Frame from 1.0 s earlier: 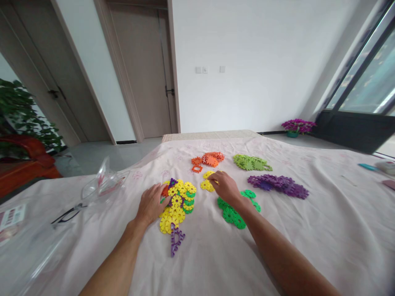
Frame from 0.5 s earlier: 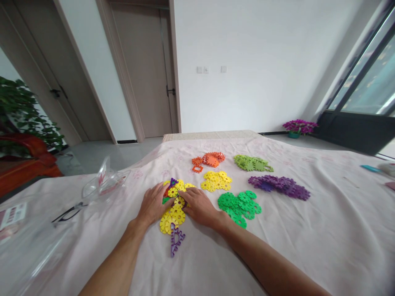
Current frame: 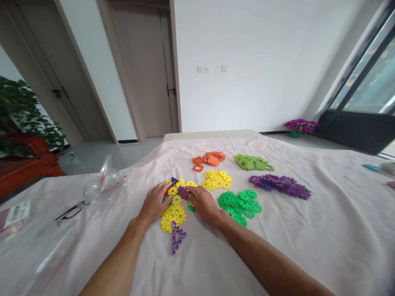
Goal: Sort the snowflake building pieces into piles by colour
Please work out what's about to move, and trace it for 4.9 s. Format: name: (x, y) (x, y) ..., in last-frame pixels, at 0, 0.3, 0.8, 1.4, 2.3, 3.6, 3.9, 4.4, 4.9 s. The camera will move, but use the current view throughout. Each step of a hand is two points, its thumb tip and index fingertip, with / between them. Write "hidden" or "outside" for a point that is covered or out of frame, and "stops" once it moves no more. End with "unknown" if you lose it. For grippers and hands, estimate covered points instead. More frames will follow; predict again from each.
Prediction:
purple gear-shaped piece: (183, 192) (185, 192) (218, 173) (270, 176) (267, 179) stops
large purple triangle piece: (177, 237) (177, 237) (177, 237) (193, 215) (193, 215) (193, 215) (193, 215) (193, 219) (203, 188)
green snowflake disc: hidden hidden (196, 203) (196, 203) (200, 200) (235, 196) (233, 199) hidden hidden
left hand: (171, 195)/(172, 184) (173, 196)/(173, 184) (171, 245)/(182, 197) (180, 203)/(177, 188) (161, 193)/(160, 188) stops
right hand: (190, 194)/(185, 190) (193, 193)/(188, 188) (223, 171)/(219, 168) (279, 176)/(277, 174) (196, 198)/(201, 195) (236, 192)/(233, 192) (230, 192)/(227, 192) (199, 223)/(192, 217) (207, 187)/(203, 183)

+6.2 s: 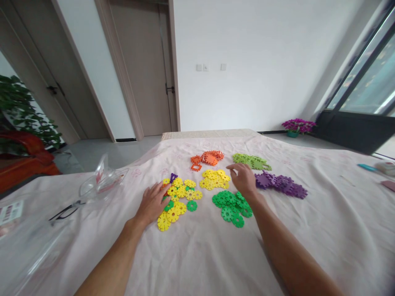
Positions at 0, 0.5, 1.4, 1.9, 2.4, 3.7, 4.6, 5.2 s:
small dark purple triangle piece: (173, 178) (173, 178) (173, 173) (235, 166) (277, 173) hidden hidden hidden
orange gear-shaped piece: hidden (167, 195) (167, 195) (167, 195) (167, 195) (165, 189) (234, 158) (240, 162)
left hand: (169, 197)/(170, 185) (163, 188)/(168, 192) (156, 188)/(160, 187) (158, 190)/(161, 189) (160, 191)/(160, 192) (161, 188)/(160, 190) stops
right hand: (233, 170)/(227, 168) (197, 193)/(187, 192) (176, 173)/(178, 176) (242, 165)/(241, 158) (281, 174)/(282, 171) (171, 189)/(172, 186) (238, 159)/(238, 157) (244, 159)/(244, 159)

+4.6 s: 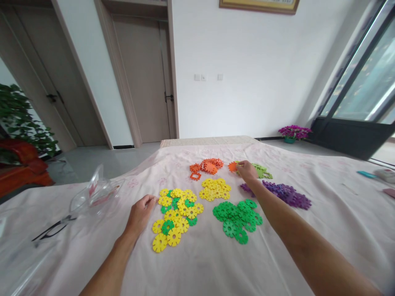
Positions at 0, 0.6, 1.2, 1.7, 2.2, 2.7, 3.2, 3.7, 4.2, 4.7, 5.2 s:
orange gear-shaped piece: (233, 167) (240, 171) stops
yellow snowflake disc: (199, 208) (199, 208) (198, 209) (199, 207) (215, 185) hidden hidden hidden hidden hidden hidden
yellow snowflake disc: (192, 212) (192, 212) (192, 212) (192, 212) (192, 212) (192, 212) (191, 212) (214, 183) (214, 186) hidden hidden
right hand: (238, 168)/(238, 166) (244, 168)/(243, 167) (199, 209)/(200, 206) (200, 207)/(202, 202) (220, 185)/(220, 184) (207, 193)/(206, 193) (191, 223)/(193, 210) (217, 184)/(217, 181) (221, 186)/(219, 185) (193, 201)/(195, 197) (194, 200)/(194, 193)

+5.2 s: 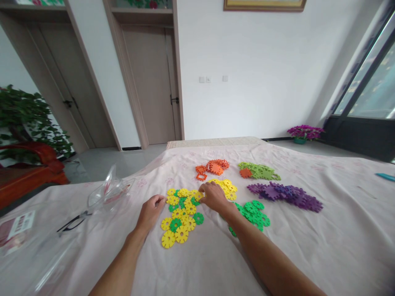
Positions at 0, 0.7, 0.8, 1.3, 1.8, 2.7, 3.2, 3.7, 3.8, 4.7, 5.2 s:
yellow snowflake disc: (199, 196) (215, 184) hidden hidden hidden hidden hidden hidden hidden hidden hidden
yellow snowflake disc: (193, 193) (193, 193) (193, 193) (194, 192) (208, 182) hidden hidden hidden hidden hidden hidden
green snowflake disc: (196, 201) (196, 201) (196, 201) (196, 201) (196, 201) (195, 201) (197, 202) (219, 201) (228, 204) hidden hidden
right hand: (200, 200)/(200, 193) (217, 184)/(216, 184) (214, 183)/(213, 184) (195, 194)/(195, 192) (209, 183)/(209, 181) (194, 199)/(194, 196) (195, 203)/(198, 198) (221, 198)/(219, 198) (231, 202)/(227, 201) (203, 222)/(200, 212) (205, 217)/(200, 210)

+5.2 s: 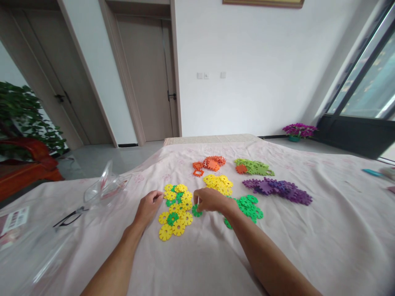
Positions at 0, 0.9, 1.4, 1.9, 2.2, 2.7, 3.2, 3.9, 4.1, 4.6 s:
green snowflake disc: (197, 211) (237, 200) hidden hidden hidden hidden hidden hidden hidden hidden
yellow snowflake disc: (187, 206) (187, 206) (187, 206) (188, 202) (198, 189) (218, 180) hidden hidden hidden hidden
yellow snowflake disc: hidden (188, 196) (188, 196) (188, 196) (188, 196) (188, 196) (186, 196) (188, 197) (193, 188) (214, 178)
right hand: (202, 211)/(197, 204) (239, 200)/(235, 200) (202, 197)/(198, 197) (190, 210)/(187, 200) (200, 188)/(199, 187) (224, 182)/(220, 179) (188, 200)/(182, 194) (188, 203)/(187, 197) (195, 189)/(194, 188) (219, 180)/(216, 180)

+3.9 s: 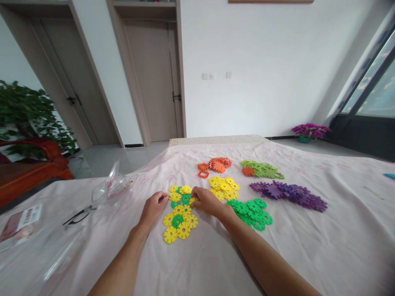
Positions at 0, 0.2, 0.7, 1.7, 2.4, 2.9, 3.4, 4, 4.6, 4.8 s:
yellow snowflake disc: (193, 199) (198, 191) (220, 181) hidden hidden hidden hidden hidden hidden hidden
yellow snowflake disc: hidden (196, 200) (196, 200) (210, 182) (212, 183) hidden hidden hidden hidden hidden
green snowflake disc: hidden hidden (188, 205) (188, 205) (188, 205) (189, 204) (193, 204) (204, 193) (228, 197) (239, 198)
right hand: (193, 206)/(192, 199) (200, 191)/(199, 190) (225, 183)/(222, 183) (212, 182)/(209, 182) (214, 181)/(210, 181) (196, 206)/(186, 204) (195, 211)/(191, 202) (208, 190)/(203, 190) (232, 195)/(226, 196) (240, 198)/(234, 199)

